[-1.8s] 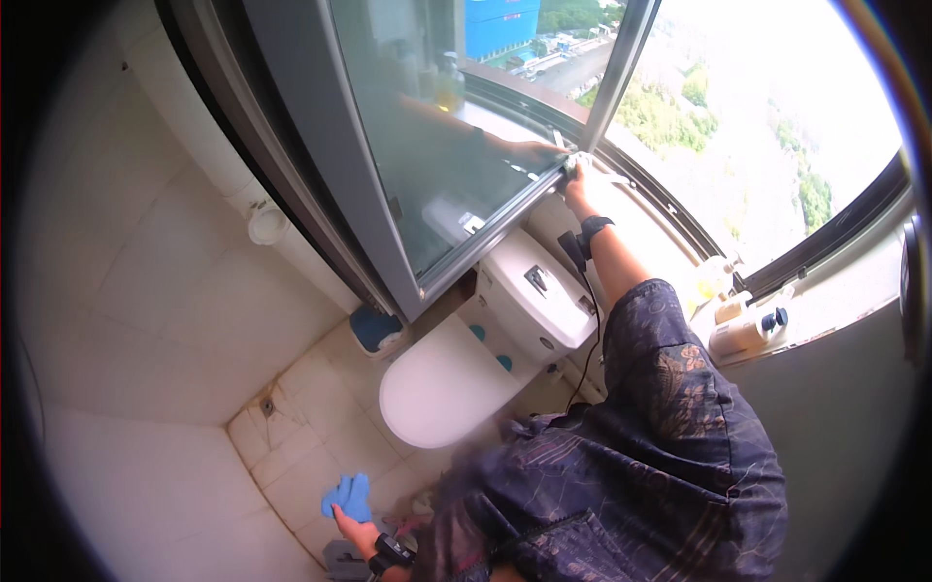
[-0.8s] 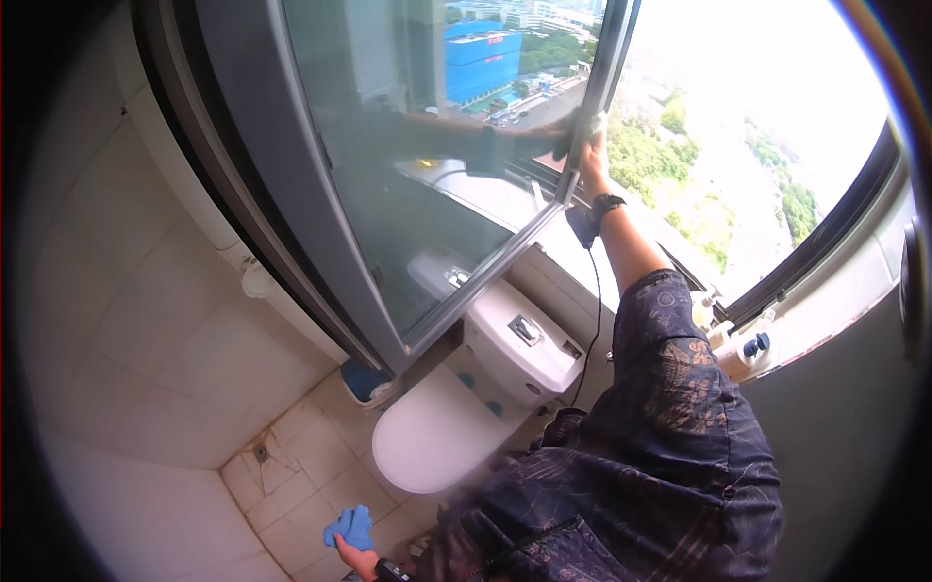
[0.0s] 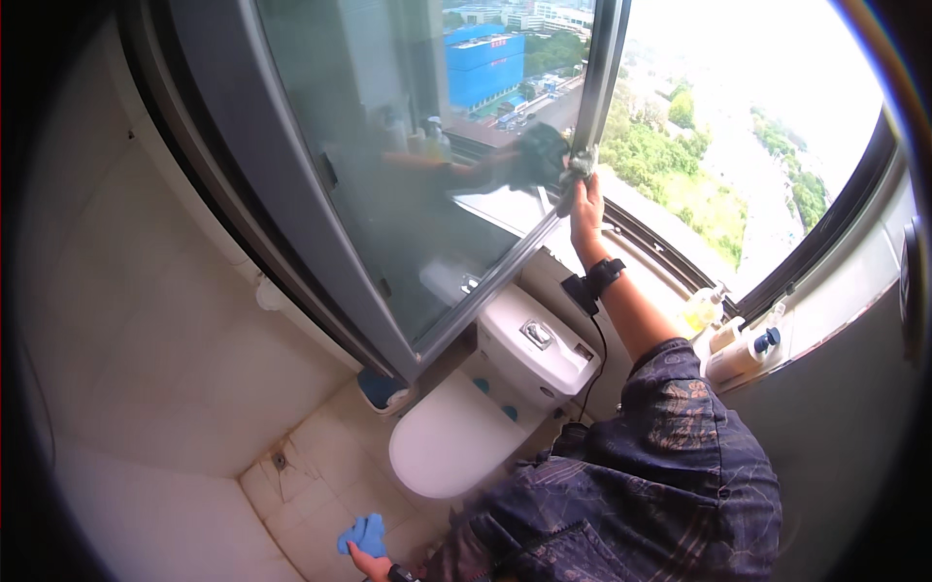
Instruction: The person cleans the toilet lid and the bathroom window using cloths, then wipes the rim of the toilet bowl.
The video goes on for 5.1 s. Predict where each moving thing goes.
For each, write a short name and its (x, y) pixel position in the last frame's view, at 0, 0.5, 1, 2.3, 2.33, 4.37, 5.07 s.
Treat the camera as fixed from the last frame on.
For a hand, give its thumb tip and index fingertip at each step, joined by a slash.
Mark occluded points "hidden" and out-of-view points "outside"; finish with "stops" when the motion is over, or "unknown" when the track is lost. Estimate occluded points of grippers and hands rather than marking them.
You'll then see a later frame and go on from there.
blue cloth: (364, 535) (362, 528) (363, 530) (332, 472) (335, 469) (383, 492) (377, 493)
pale green cloth: (580, 167) (554, 100) (585, 77) (409, 208) (414, 220) (562, 139) (421, 233)
left hand: (345, 541)/(357, 524) (343, 529)/(360, 513) (350, 529)/(364, 517) (312, 478)/(328, 457) (314, 475)/(332, 454) (361, 496)/(382, 476) (357, 495)/(377, 477)
right hand: (571, 180)/(576, 162) (525, 123)/(543, 87) (564, 81)/(582, 65) (380, 268)/(363, 217) (388, 274)/(368, 227) (553, 142)/(566, 138) (405, 282)/(386, 247)

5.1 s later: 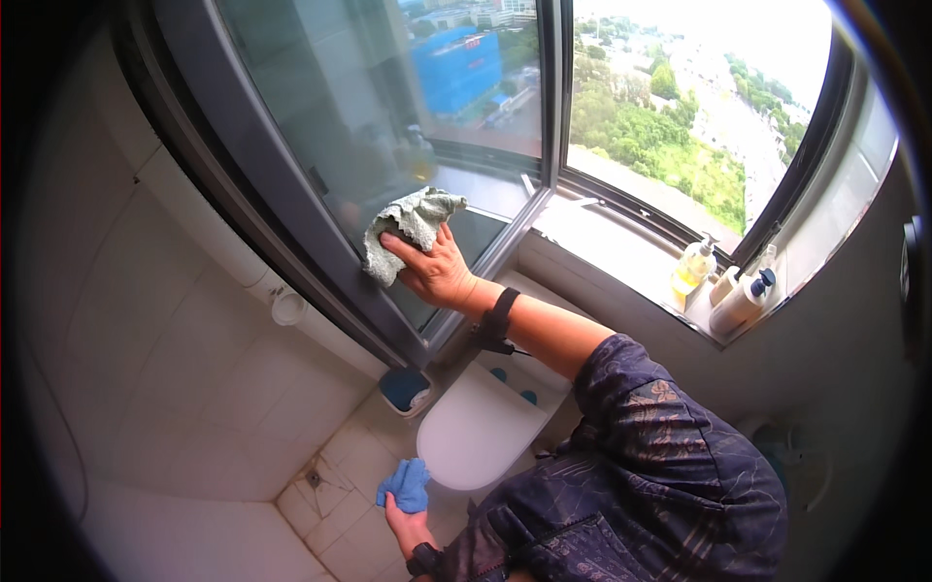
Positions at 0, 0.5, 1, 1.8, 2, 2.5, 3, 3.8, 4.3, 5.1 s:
pale green cloth: (409, 224) (515, 128) (545, 151) (510, 223) (499, 246) (457, 305) (315, 155) (404, 293) (439, 331) (202, 186)
right hand: (402, 270)/(379, 239) (496, 149)/(510, 118) (531, 159)/(544, 143) (490, 233)/(508, 216) (473, 262)/(493, 239) (452, 341)/(443, 314) (323, 213)/(303, 146) (397, 337)/(386, 305) (439, 361)/(429, 340) (236, 171)/(173, 169)

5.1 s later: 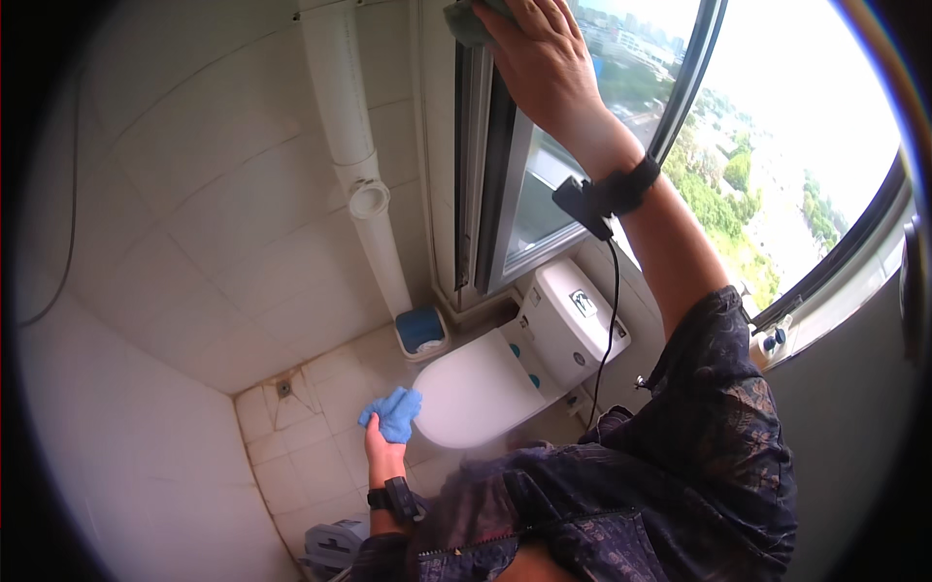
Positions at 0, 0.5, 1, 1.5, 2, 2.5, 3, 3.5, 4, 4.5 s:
pale green cloth: (475, 20) (487, 134) (468, 140) (482, 124) (482, 228) (476, 238) (473, 282) (485, 286) (478, 229) (501, 166)
right hand: (502, 29)/outside (479, 175)/(465, 139) (483, 170)/(462, 159) (492, 167)/(467, 138) (484, 261)/(465, 235) (480, 269)/(464, 247) (471, 310)/(462, 300) (478, 314)/(479, 312) (484, 262)/(482, 261) (518, 190)/(494, 176)

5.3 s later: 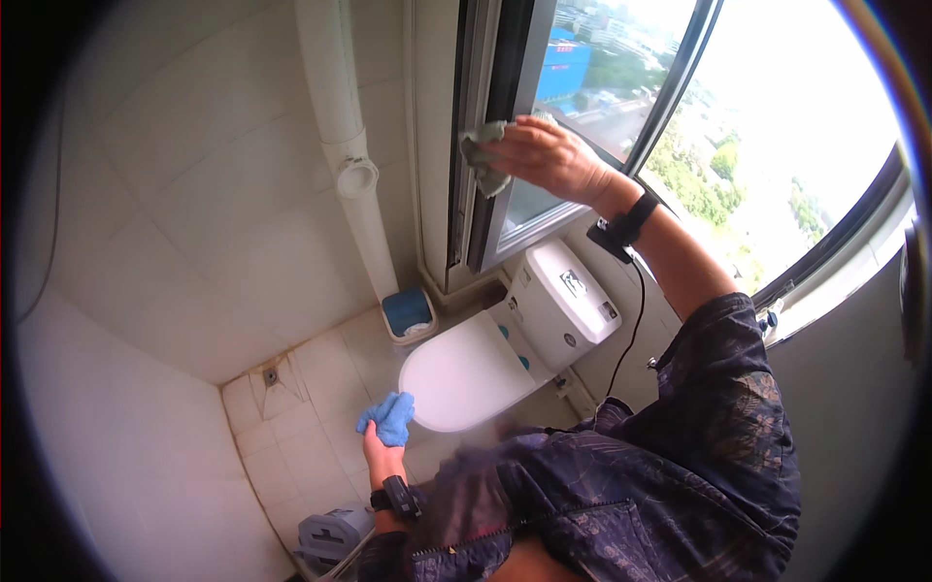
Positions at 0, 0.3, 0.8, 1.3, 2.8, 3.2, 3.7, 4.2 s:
blue cloth: (387, 418) (389, 413) (389, 414) (392, 413) (466, 359) (461, 355) (562, 161) (486, 77)
pale green cloth: (489, 154) (509, 43) (501, 34) (494, 198) (447, 322) (434, 322) (405, 347) (390, 353)
left hand: (369, 418)/(389, 402) (368, 412)/(390, 396) (372, 414)/(391, 400) (372, 412)/(391, 398) (449, 350)/(454, 340) (448, 346)/(443, 331) (367, 331)/(387, 321) (363, 351)/(377, 337)
right hand: (517, 166)/(497, 163) (547, 55)/(519, 41) (537, 18)/outside (508, 233)/(481, 211) (475, 315)/(461, 306) (469, 354)/(462, 336) (557, 187)/(571, 151) (505, 114)/(487, 91)

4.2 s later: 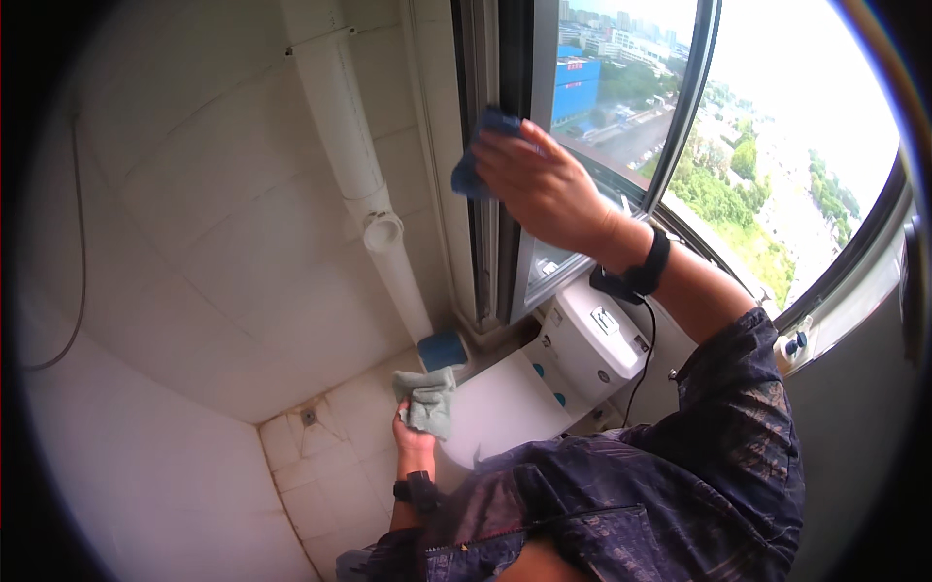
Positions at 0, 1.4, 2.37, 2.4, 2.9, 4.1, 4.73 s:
blue cloth: (486, 153) (506, 272) (495, 299) (500, 299) (509, 294) (522, 160) (535, 275)
right hand: (509, 187)/(489, 166) (514, 301)/(489, 279) (505, 326)/(491, 315) (506, 329)/(492, 317) (513, 328)/(509, 325) (524, 195)/(503, 168) (544, 299)/(519, 291)

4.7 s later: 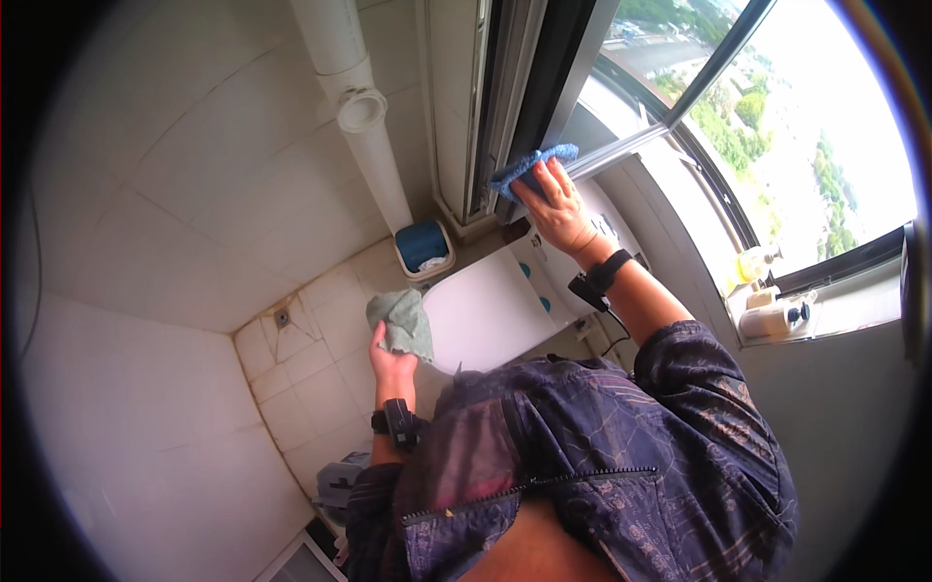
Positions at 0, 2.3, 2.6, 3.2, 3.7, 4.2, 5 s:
blue cloth: (532, 169) (563, 184) (563, 184) (609, 157) (600, 161) (633, 141) (715, 78)
pale green cloth: (402, 322) (417, 273) (414, 294) (413, 312) (414, 314) stops
left hand: (379, 319)/(392, 304) (417, 294)/(416, 283) (391, 288)/(401, 279) (390, 308)/(402, 297) unknown
right hand: (539, 198)/(511, 186) (553, 220)/(555, 185) (561, 222)/(559, 190) (608, 190)/(605, 162) (597, 193)/(594, 167) (628, 168)/(629, 143) (721, 81)/(713, 73)

